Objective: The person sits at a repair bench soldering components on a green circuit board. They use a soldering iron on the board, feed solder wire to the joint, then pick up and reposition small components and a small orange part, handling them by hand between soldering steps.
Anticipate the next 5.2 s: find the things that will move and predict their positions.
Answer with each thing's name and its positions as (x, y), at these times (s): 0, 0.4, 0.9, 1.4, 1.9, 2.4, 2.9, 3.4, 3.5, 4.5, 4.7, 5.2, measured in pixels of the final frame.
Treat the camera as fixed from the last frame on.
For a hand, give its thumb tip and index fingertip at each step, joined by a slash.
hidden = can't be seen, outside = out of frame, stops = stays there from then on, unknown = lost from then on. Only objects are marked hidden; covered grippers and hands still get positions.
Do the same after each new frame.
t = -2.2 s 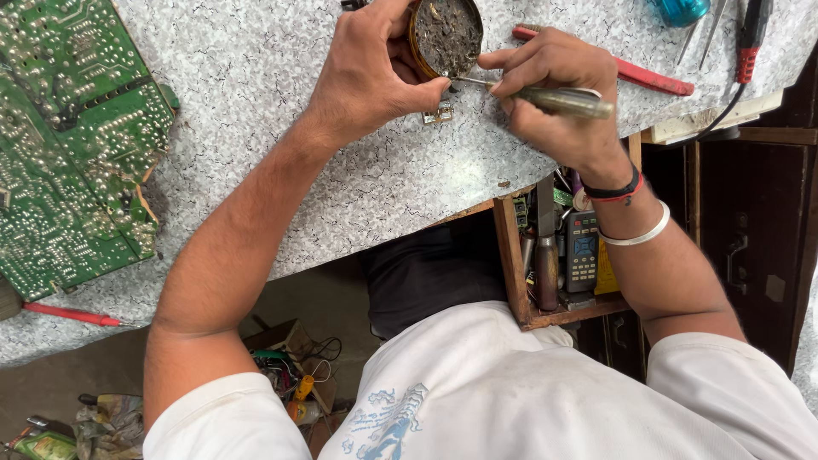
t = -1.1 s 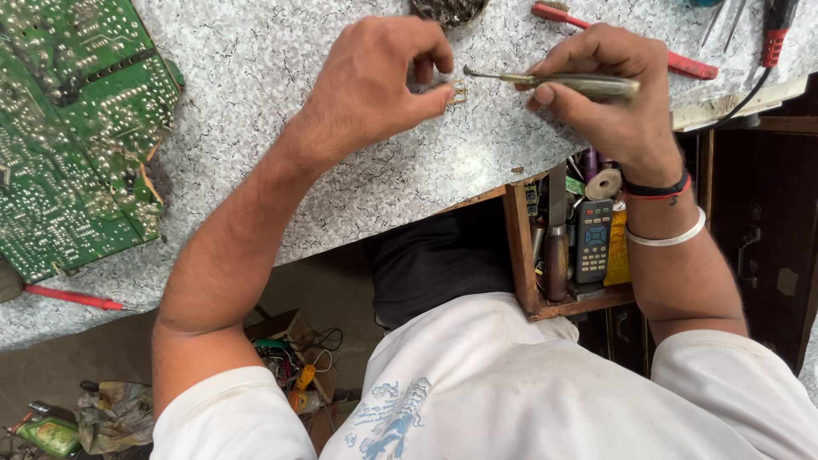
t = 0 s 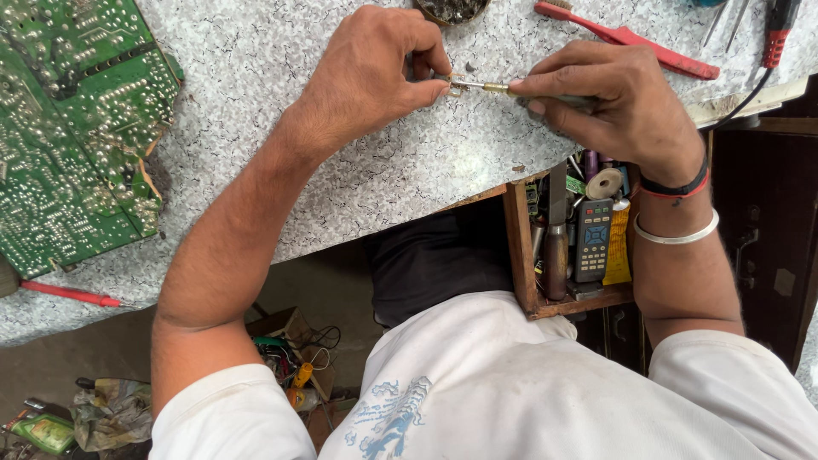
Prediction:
clear yellowish tester screwdriver: (527, 89) (524, 78) (524, 77) (524, 80) (528, 80) (531, 77) (526, 88) (524, 91) (525, 89) (566, 14) (571, 27) (554, 43)
left hand: (446, 86)/(438, 74) (446, 86)/(438, 75) (446, 86)/(438, 74) (446, 86)/(438, 75) (446, 87)/(437, 75) (445, 86)/(437, 74) (446, 85)/(438, 74) (445, 86)/(436, 75) (445, 86)/(436, 75) (458, 42)/outside (456, 52)/outside (452, 40)/outside
right hand: (534, 107)/(518, 88) (545, 89)/(525, 78) (541, 88)/(528, 81) (541, 89)/(526, 83) (547, 88)/(527, 77) (541, 78)/(533, 70) (536, 99)/(522, 79) (532, 105)/(525, 88) (537, 103)/(528, 86) (591, 25)/(588, 4) (606, 30)/(598, 18) (558, 43)/(556, 38)

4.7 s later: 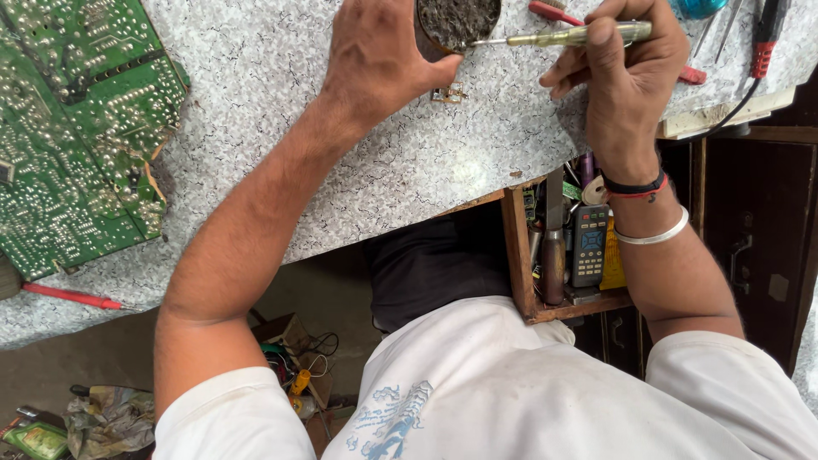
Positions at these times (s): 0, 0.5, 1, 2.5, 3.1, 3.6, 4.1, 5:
clear yellowish tester screwdriver: (565, 37) (550, 53) (540, 58) (552, 45) (536, 80) (532, 83) (532, 85) (545, 67)
left hand: (455, 61)/outside (451, 49)/outside (450, 52)/outside (457, 57)/outside (433, 55)/(432, 46) (446, 97)/(440, 86) (446, 97)/(440, 86) (455, 102)/(445, 83)
right hand: (599, 41)/(591, 29) (553, 53)/(551, 47) (543, 54)/(540, 53) (565, 28)/(549, 48) (545, 81)/(547, 73) (542, 92)/(540, 78) (538, 94)/(541, 83) (562, 73)/(563, 59)

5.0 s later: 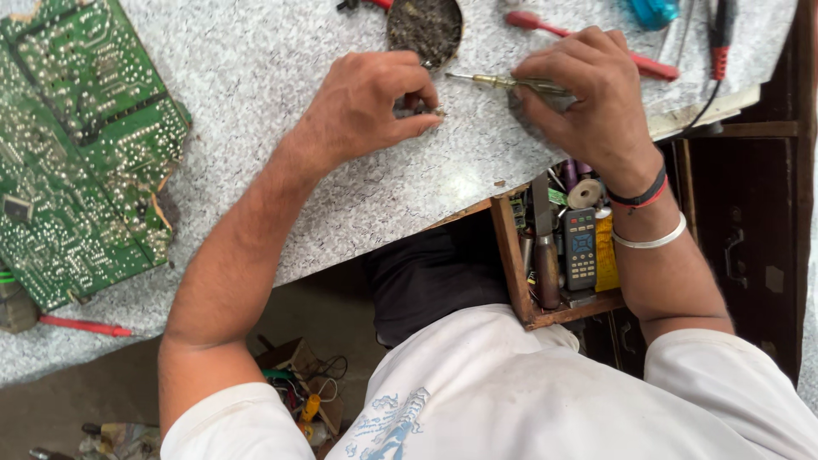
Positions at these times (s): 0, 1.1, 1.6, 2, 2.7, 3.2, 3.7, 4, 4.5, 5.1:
red and black soldering iron: (722, 26) outside (607, 68) (573, 94) (496, 57) (555, 63) (557, 154) (537, 159) (528, 154) (525, 153)
small white spool of solder wire: hidden (428, 36) (370, 65) (386, 80) (422, 106) (390, 101) stops
left hand: (435, 121)/(424, 104) (425, 10)/(443, 14) (393, 67)/(389, 46) (408, 80)/(405, 48) (452, 112)/(449, 104) (417, 103)/(409, 98) (421, 110)/(419, 100) stops
right hand: (529, 87)/(527, 75) outside (663, 48)/(631, 59) (623, 88)/(602, 76) (465, 119)/(490, 114) (614, 130)/(575, 87) (579, 165)/(585, 143) (556, 175)/(553, 161) (541, 171)/(542, 155) (539, 171)/(542, 153)

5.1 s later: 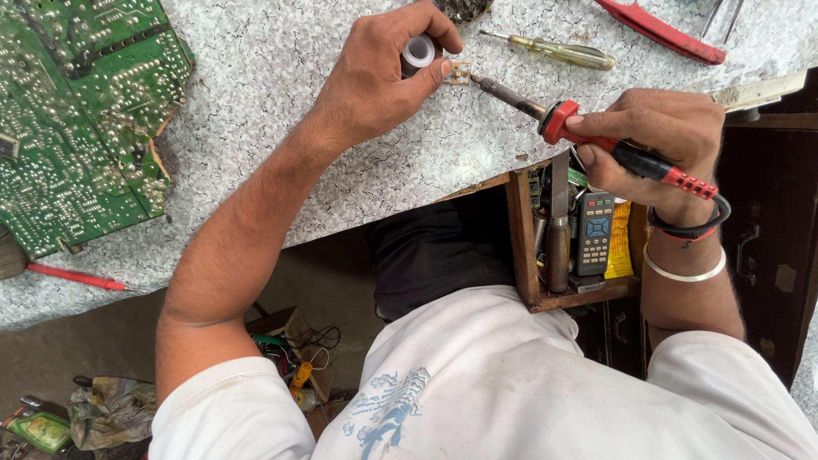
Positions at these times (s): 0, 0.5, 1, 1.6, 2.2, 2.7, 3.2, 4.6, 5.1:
red and black soldering iron: (559, 123) (619, 84) (578, 95) (567, 103) (562, 112) (556, 116) (550, 127) (553, 124) (552, 119)
small white spool of solder wire: (418, 52) (417, 54) (420, 59) (422, 63) (422, 63) (427, 66) (420, 50) (441, 76) hidden
left hand: (453, 61)/(450, 53) (446, 59)/(442, 54) (448, 68)/(443, 66) (449, 70)/(443, 69) (449, 73)/(444, 71) (452, 73)/(446, 71) (435, 56)/(444, 28) (447, 72)/(453, 56) (448, 66)/(454, 46)
right hand: (573, 142)/(578, 123) (675, 83)/(644, 83) (619, 107)/(604, 88) (597, 116)/(593, 98) (586, 125)/(586, 108) (572, 134)/(576, 119) (570, 148)/(559, 139) (574, 142)/(565, 131) (573, 140)/(565, 127)

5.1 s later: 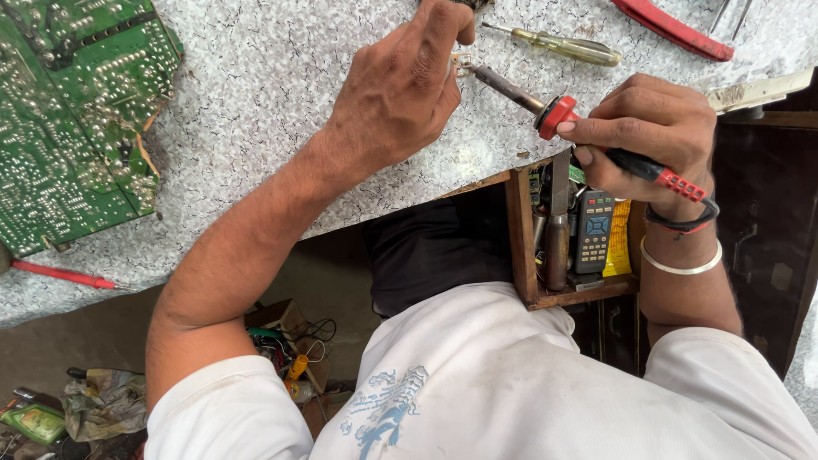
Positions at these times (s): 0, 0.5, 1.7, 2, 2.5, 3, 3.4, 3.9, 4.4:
small orange and metal component: (460, 64) (458, 41) (459, 67) (459, 67) (459, 67) (464, 71) stops
red and black soldering iron: (556, 118) (563, 112) (593, 92) (581, 103) (570, 105) (569, 104) (566, 108) stops
small white spool of solder wire: hidden hidden (404, 26) (414, 31) (432, 62) (439, 75) (443, 76) stops
left hand: (449, 61)/(457, 41) (448, 40)/outside (450, 37)/(435, 30) (443, 34)/(444, 21) (448, 60)/(445, 52) (448, 75)/(447, 69) (454, 73)/(451, 68) stops
right hand: (577, 139)/(570, 126) (585, 136)/(580, 118) (615, 119)/(615, 94) (609, 123)/(603, 100) (598, 128)/(591, 102) (598, 126)/(591, 101) (594, 131)/(586, 109) (590, 138)/(583, 113) (590, 140)/(583, 115)

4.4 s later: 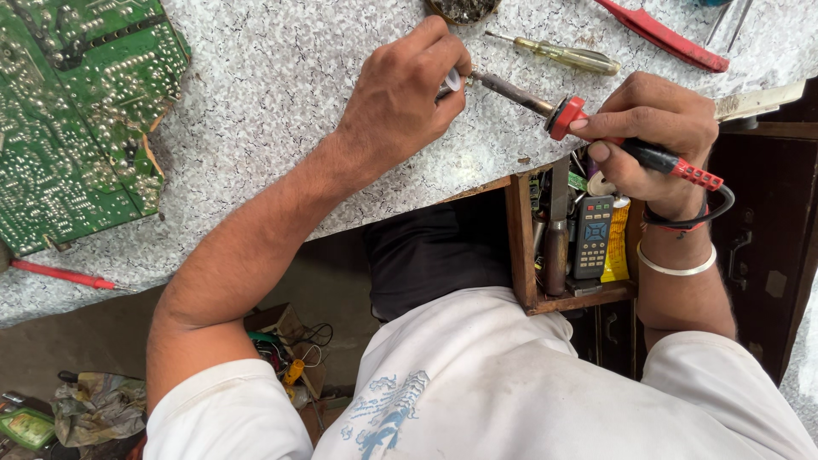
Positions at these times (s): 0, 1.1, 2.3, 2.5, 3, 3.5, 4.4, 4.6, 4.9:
left hand: (459, 81)/(457, 73) (453, 74)/(460, 43) (453, 74)/(458, 45) (453, 74)/(458, 45) (452, 73)/(458, 45) (445, 83)/(454, 8) (460, 91)/(463, 48) (477, 100)/(465, 45) (475, 107)/(459, 59)
right hand: (590, 145)/(583, 122) (590, 150)/(579, 132) (594, 149)/(582, 133) (594, 148)/(581, 136) (600, 146)/(588, 130) (608, 138)/(601, 114) (599, 138)/(590, 117) stops

